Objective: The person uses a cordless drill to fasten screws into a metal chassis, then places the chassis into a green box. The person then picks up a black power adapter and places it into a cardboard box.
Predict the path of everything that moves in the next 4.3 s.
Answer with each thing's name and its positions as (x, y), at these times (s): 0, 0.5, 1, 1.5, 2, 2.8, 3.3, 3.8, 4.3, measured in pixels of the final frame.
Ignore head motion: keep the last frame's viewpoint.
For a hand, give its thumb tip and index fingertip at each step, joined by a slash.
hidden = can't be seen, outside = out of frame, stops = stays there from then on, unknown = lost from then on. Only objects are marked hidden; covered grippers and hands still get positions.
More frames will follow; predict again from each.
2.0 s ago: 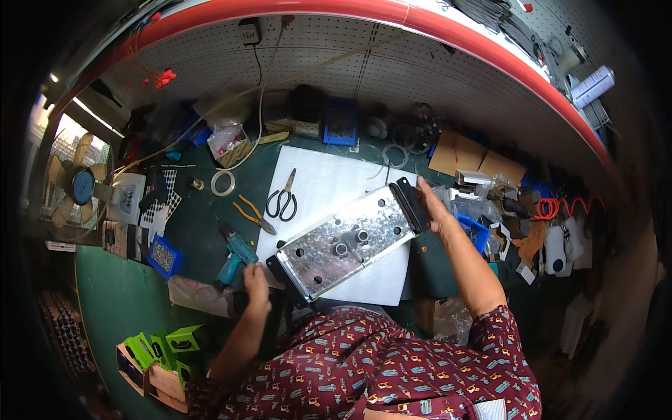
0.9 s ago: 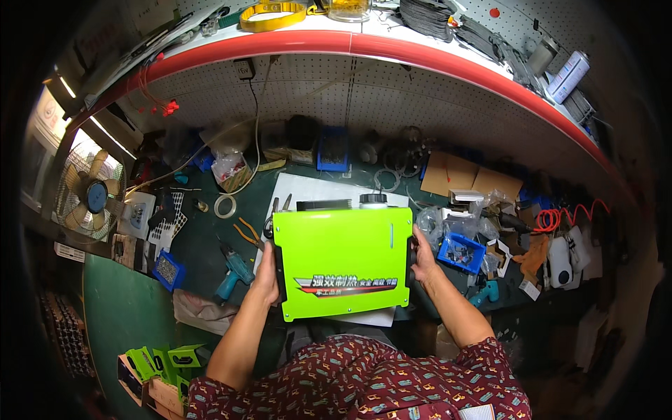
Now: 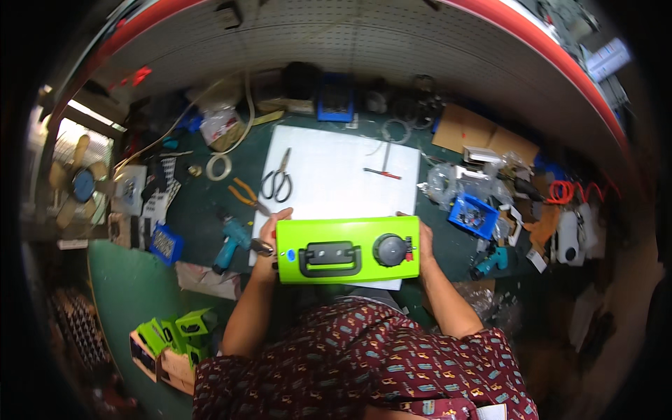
lime green heater case with black handle: (348, 250) (349, 243) (351, 241) (351, 241) (351, 241) (349, 239) (349, 240) (347, 247) (326, 291)
left hand: (273, 215)/(289, 212) (266, 233)/(291, 227) (310, 265)/(317, 261) (318, 240)/(319, 228) (292, 264)/(296, 263) (316, 272)/(323, 247) (308, 277)/(311, 262) (331, 274)/(307, 269) (332, 337)/(311, 336)
right hand: (414, 216)/(399, 215) (436, 253)/(431, 256) (420, 320)/(420, 325) (419, 326)/(420, 328) (401, 318)/(401, 319) (406, 283)/(401, 279) (391, 257)/(385, 256) (385, 255)/(376, 258) (382, 246)/(368, 254)

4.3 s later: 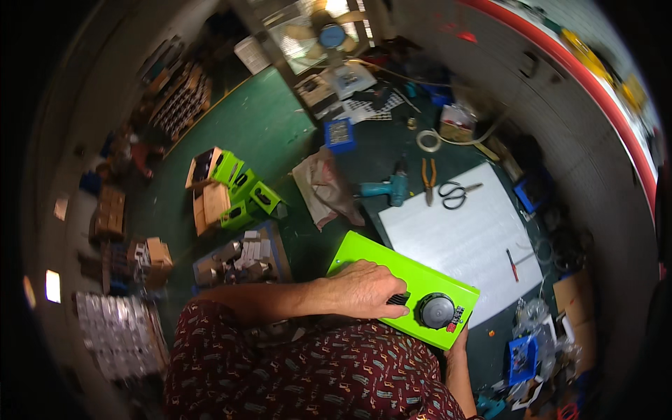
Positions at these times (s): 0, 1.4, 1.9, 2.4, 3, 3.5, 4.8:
lime green heater case with black handle: (404, 289) (276, 322) (257, 288) (222, 230) (210, 182) (213, 122) (228, 122)
left hand: (400, 313)/(384, 297) (272, 320)/(272, 327) (259, 288)/(261, 292) (220, 224)/(226, 233) (206, 173)/(213, 184) (211, 119)/(212, 123) (209, 161)/(202, 173)
right hand: (464, 307)/(449, 301) (326, 202)/(327, 206) (327, 185)/(330, 189) (216, 195)/(221, 200) (213, 183)/(217, 187) (218, 127)/(218, 132) (239, 119)/(241, 117)

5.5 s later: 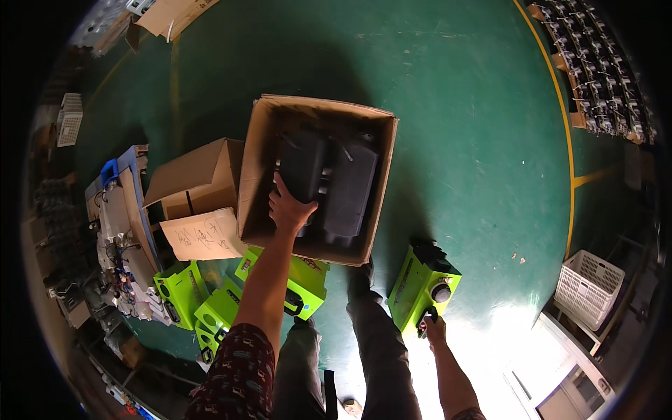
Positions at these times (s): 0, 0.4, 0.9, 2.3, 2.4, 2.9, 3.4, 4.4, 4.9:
black oblong heater unit with cable: (299, 176) (286, 188) outside outside outside outside outside (93, 360) (88, 336)
left hand: (315, 205)/(275, 174) (300, 224)/(262, 181) outside outside outside outside (141, 418)/(140, 409) (93, 354)/(98, 345) (84, 329)/(93, 319)
right hand: (424, 317)/(425, 318) (433, 333)/(439, 327) (332, 376)/(316, 376) outside outside outside (134, 406)/(139, 409) (89, 348)/(95, 351) (95, 332)/(97, 328)

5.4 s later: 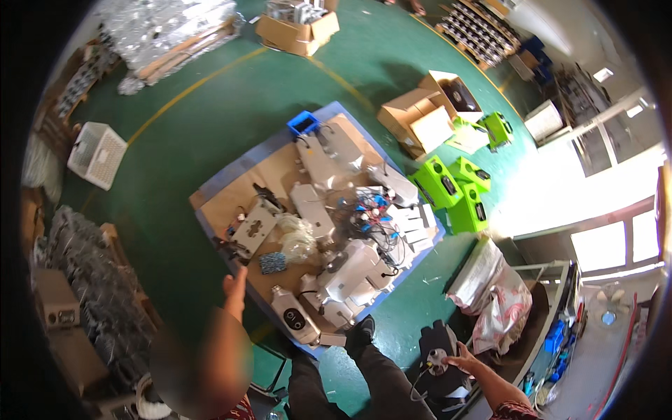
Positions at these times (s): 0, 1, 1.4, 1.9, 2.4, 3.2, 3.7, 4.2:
black oblong heater unit with cable: (443, 365) (457, 392) (483, 400) outside outside outside stops
metal chassis with black end panels: (253, 226) (234, 233) (309, 254) (453, 344) (511, 389) (514, 413) outside outside
left hand: (253, 264)/(246, 277) (189, 261)/(187, 256) (259, 288)/(255, 279) (423, 329)/(420, 320) (521, 370)/(518, 363) (533, 393)/(531, 387) (528, 411)/(524, 407) outside
right hand: (443, 368)/(459, 350) (440, 407)/(464, 383) (460, 393)/(481, 379) outside outside outside outside outside

